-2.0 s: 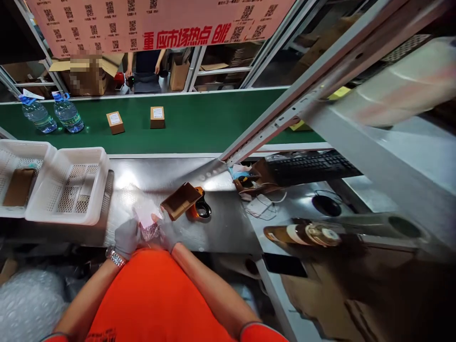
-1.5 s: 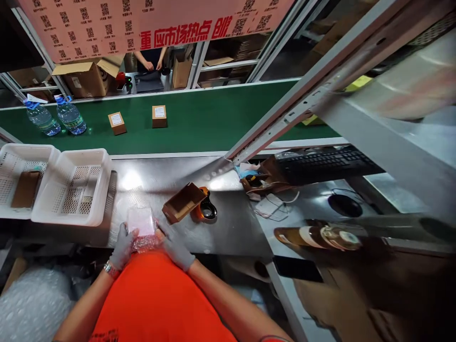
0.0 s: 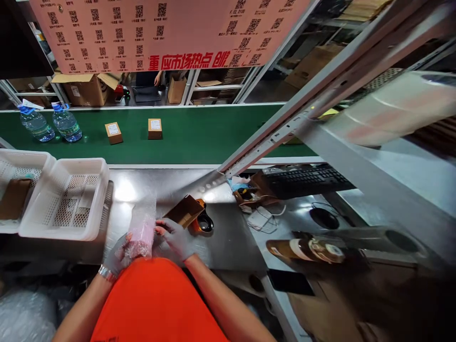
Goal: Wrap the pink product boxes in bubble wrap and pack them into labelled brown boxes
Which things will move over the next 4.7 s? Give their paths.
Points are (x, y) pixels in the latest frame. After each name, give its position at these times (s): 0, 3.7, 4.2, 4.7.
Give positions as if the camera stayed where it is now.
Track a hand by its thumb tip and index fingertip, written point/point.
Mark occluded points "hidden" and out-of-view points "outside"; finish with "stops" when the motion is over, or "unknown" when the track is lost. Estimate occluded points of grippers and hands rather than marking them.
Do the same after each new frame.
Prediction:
pink product box in bubble wrap: (142, 234) (148, 238) (146, 237) (147, 223)
left hand: (133, 233)/(142, 239) (150, 241)/(148, 245) (143, 232)/(146, 233) (142, 226)/(144, 226)
right hand: (156, 227)/(153, 226) (155, 250)/(148, 239) (146, 237)/(143, 232) (149, 219)/(152, 212)

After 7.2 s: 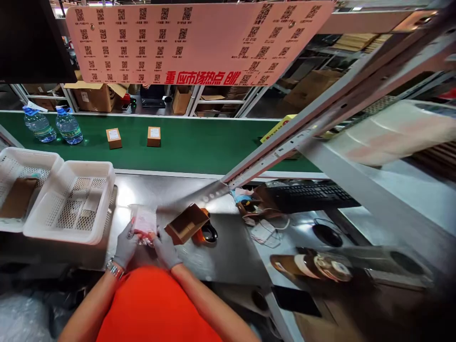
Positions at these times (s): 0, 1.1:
left hand: (142, 236)/(138, 220) (134, 236)/(127, 229)
right hand: (150, 233)/(154, 238) (146, 239)/(144, 241)

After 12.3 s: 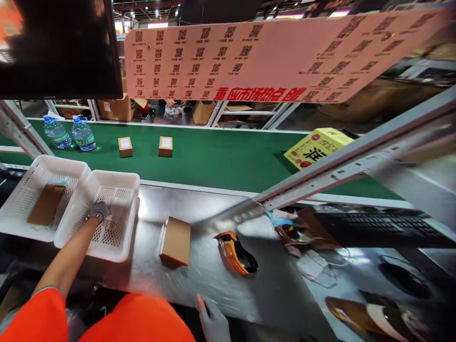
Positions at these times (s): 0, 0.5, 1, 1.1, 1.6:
white printed shipping label: hidden hidden (172, 202) (227, 255) (301, 340)
right hand: (198, 297)/(196, 303) (196, 286)/(193, 296) (229, 303)/(225, 315) (243, 301)/(223, 292) outside

